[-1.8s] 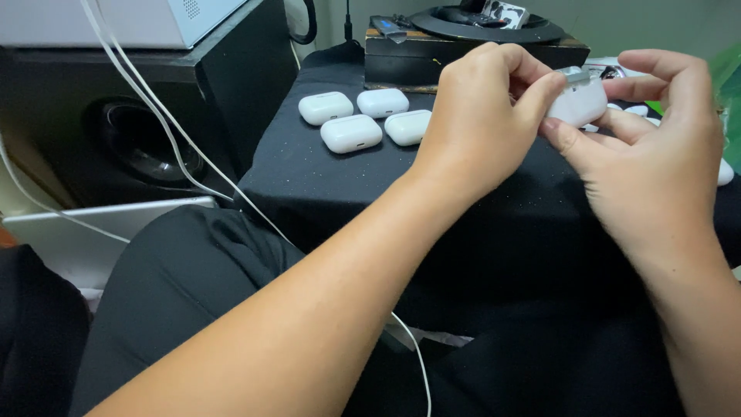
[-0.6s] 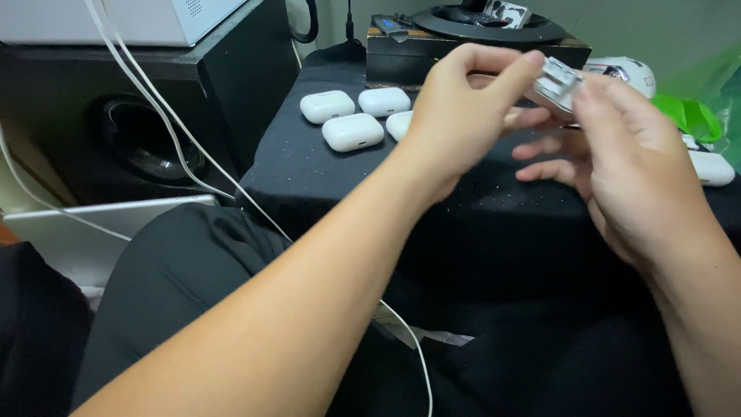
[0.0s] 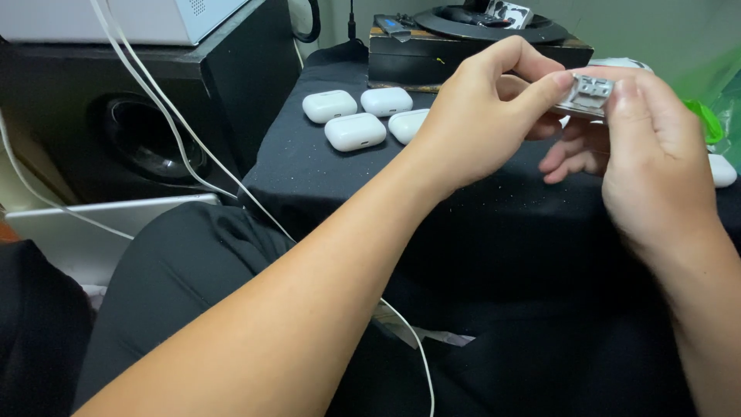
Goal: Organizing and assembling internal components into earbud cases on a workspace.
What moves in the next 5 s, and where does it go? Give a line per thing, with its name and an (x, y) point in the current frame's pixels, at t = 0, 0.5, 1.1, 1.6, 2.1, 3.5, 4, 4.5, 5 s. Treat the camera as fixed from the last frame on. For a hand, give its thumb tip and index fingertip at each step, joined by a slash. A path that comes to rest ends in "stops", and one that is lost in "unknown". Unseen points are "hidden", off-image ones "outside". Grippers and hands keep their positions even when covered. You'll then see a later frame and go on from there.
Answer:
white earbud charging case: (585, 97) (591, 92) (640, 119) (631, 111) (614, 127) (590, 130) (649, 126) (598, 125) (588, 122)
white inner lid liner: hidden hidden hidden (557, 112) (529, 57) (582, 107) (653, 102) hidden hidden
white case lid shell: hidden hidden hidden (567, 122) (567, 122) hidden (584, 127) (567, 110) (572, 111)
left hand: (567, 76)/(560, 91) (567, 72)/(567, 83) (629, 47)/(614, 87) (534, 99)/(543, 100) (525, 77)/(537, 38) (606, 119)/(580, 48) (561, 119)/(582, 112) (567, 124)/(567, 89) (591, 125)/(581, 83)
right hand: (620, 85)/(566, 82) (627, 77)/(582, 60) (714, 71)/(616, 98) (653, 91)/(611, 104) (596, 115)/(588, 102) (585, 110)/(541, 97) (663, 111)/(645, 100) (596, 116)/(596, 86) (592, 114)/(572, 86)

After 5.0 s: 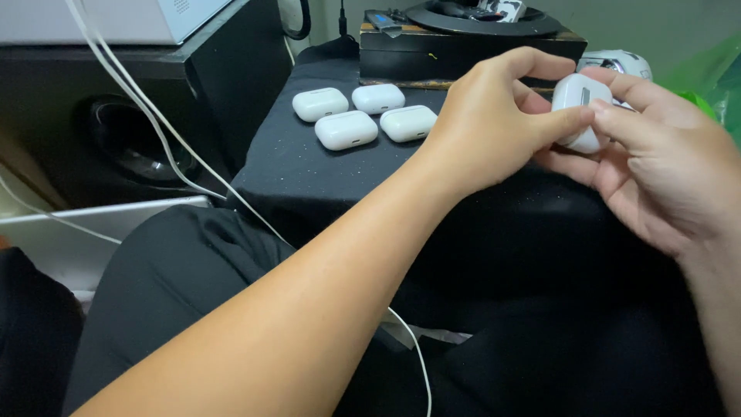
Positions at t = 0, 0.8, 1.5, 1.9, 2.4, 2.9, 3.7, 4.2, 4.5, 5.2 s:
white earbud charging case: (584, 112) (579, 100) (574, 94) (571, 117) (554, 123) (531, 89) (446, 93) (440, 94) stops
white earbud charging case: hidden hidden hidden hidden hidden (667, 154) (667, 154) (667, 154) (726, 134) outside
internal case module with battery: hidden hidden hidden hidden hidden hidden (655, 129) (655, 129) (655, 129) (674, 119)
left hand: (586, 116)/(576, 73) (571, 78)/(576, 86) (561, 67)/(575, 63) (561, 148)/(576, 85) (562, 149)/(569, 83) (521, 167)/(550, 164) (520, 170)/(552, 180) (521, 161)/(547, 172) (592, 120)/(593, 137) (612, 109)/(604, 131)
right hand: (588, 105)/(567, 77) (544, 118)/(567, 49) (539, 108)/(523, 49) (571, 118)/(536, 76) (553, 121)/(532, 89) (526, 116)/(527, 91) (440, 107)/(449, 85) (612, 77)/(664, 54) unknown

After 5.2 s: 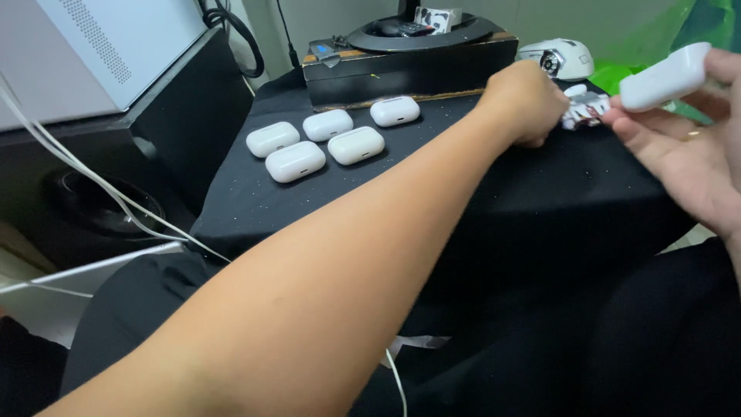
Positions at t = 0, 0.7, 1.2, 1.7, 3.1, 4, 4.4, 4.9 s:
white earbud charging case: (665, 78) (228, 220) (315, 215) (333, 226) (270, 187) (292, 186) (473, 130) (674, 123)
internal case module with battery: (586, 110) (443, 109) (477, 123) (493, 149) (464, 105) (473, 112) (590, 62) (654, 83)
left hand: (549, 101)/(546, 122) (459, 91)/(468, 95) (489, 127)/(485, 134) (481, 111)/(518, 104) (478, 78)/(486, 61) (488, 85)/(490, 90) (526, 53)/(540, 81) (531, 96)/(537, 85)
right hand: (695, 59)/(651, 72) (542, 93)/(484, 100) (545, 98)/(501, 97) (529, 94)/(500, 139) (527, 89)/(515, 46) (552, 86)/(513, 76) (629, 64)/(579, 80) (683, 73)/(628, 87)

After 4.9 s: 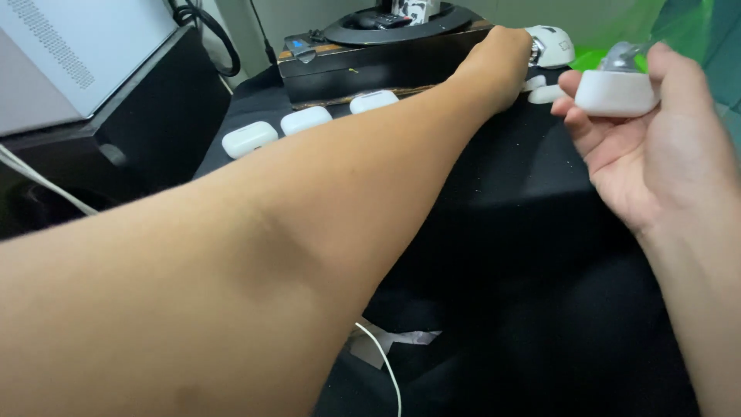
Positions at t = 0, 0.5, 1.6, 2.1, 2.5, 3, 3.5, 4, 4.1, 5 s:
white earbud charging case: (615, 94) (552, 111) (481, 125) (491, 120) (543, 104) (526, 118) (464, 139) (461, 131) (465, 130) (469, 96)
internal case module with battery: (621, 61) (550, 79) hidden hidden hidden hidden hidden hidden hidden hidden
white inner lid liner: (534, 82) (479, 71) (482, 97) (481, 95) (536, 77) (516, 92) hidden hidden hidden hidden
white case lid shell: (546, 94) hidden hidden hidden hidden (494, 85) (489, 93) (473, 101) (476, 103) (485, 68)
left hand: (509, 82)/(514, 71) (457, 88)/(448, 51) (459, 112)/(460, 58) (449, 80)/(452, 59) (543, 109)/(543, 106) (479, 101)/(470, 84) (436, 117)/(453, 102) (464, 172)/(442, 131) (464, 164)/(439, 131) (467, 138)/(458, 85)
right hand: (652, 52)/(600, 68) (571, 66)/(524, 79) (510, 74)/(465, 85) (512, 65)/(470, 75) (562, 49)/(550, 68) (520, 79)/(516, 81) (464, 129)/(448, 110) (459, 109)/(428, 94) (477, 107)/(452, 102) (477, 102)/(467, 73)

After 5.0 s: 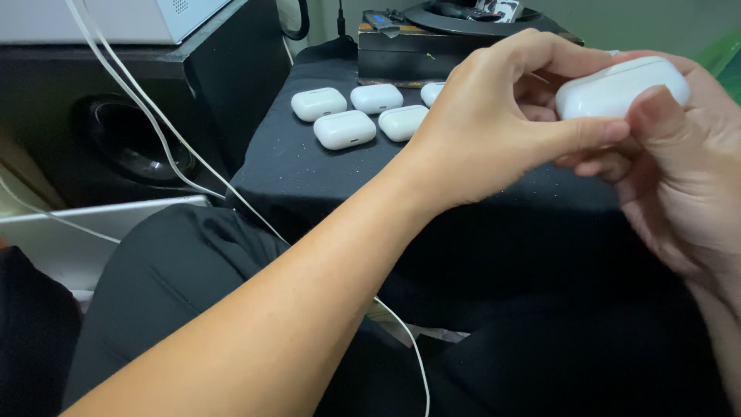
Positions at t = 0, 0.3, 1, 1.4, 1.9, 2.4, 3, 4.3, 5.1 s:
white earbud charging case: (621, 93) (619, 92) (568, 135) (575, 165) (570, 161) stops
white inner lid liner: hidden hidden (578, 94) (585, 126) (581, 123) stops
left hand: (624, 133)/(609, 79) (635, 128)/(615, 82) (558, 74)/(551, 108) (581, 107)/(550, 131) (573, 99)/(553, 130) (561, 95)/(550, 126) stops
right hand: (646, 97)/(597, 73) (659, 79)/(586, 69) (588, 119)/(551, 98) (595, 106)/(572, 135) (594, 108)/(578, 126) (597, 112)/(564, 123) (592, 118)/(579, 135) stops

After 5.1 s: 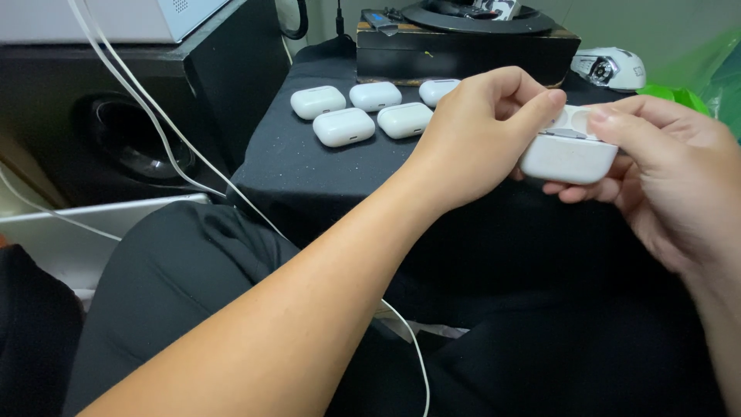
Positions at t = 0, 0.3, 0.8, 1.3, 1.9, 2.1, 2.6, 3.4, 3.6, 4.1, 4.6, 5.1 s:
white earbud charging case: (568, 156) (564, 153) (558, 135) (568, 127) (571, 125) (566, 122) (564, 122) (566, 118) (569, 117) (563, 110) (543, 114) (475, 113)
white inner lid liner: (577, 119) (576, 117) (569, 102) hidden hidden hidden hidden hidden hidden hidden hidden hidden
left hand: (559, 97)/(549, 125) (554, 92)/(545, 121) (544, 82)/(545, 98) (552, 104)/(564, 93) (560, 109)/(563, 97) (552, 105)/(560, 94) (558, 109)/(557, 92) (558, 107)/(559, 85) (557, 103)/(563, 82) (572, 107)/(576, 78) (500, 54)/(516, 48) (377, 4)/outside
right hand: (589, 119)/(582, 131) (597, 101)/(558, 110) (559, 134)/(552, 96) (563, 131)/(561, 99) (568, 127)/(569, 97) (559, 137)/(567, 94) (552, 143)/(563, 99) (557, 138)/(566, 99) (559, 129)/(565, 104) (585, 101)/(555, 106) (540, 128)/(535, 102) (483, 125)/(467, 99)

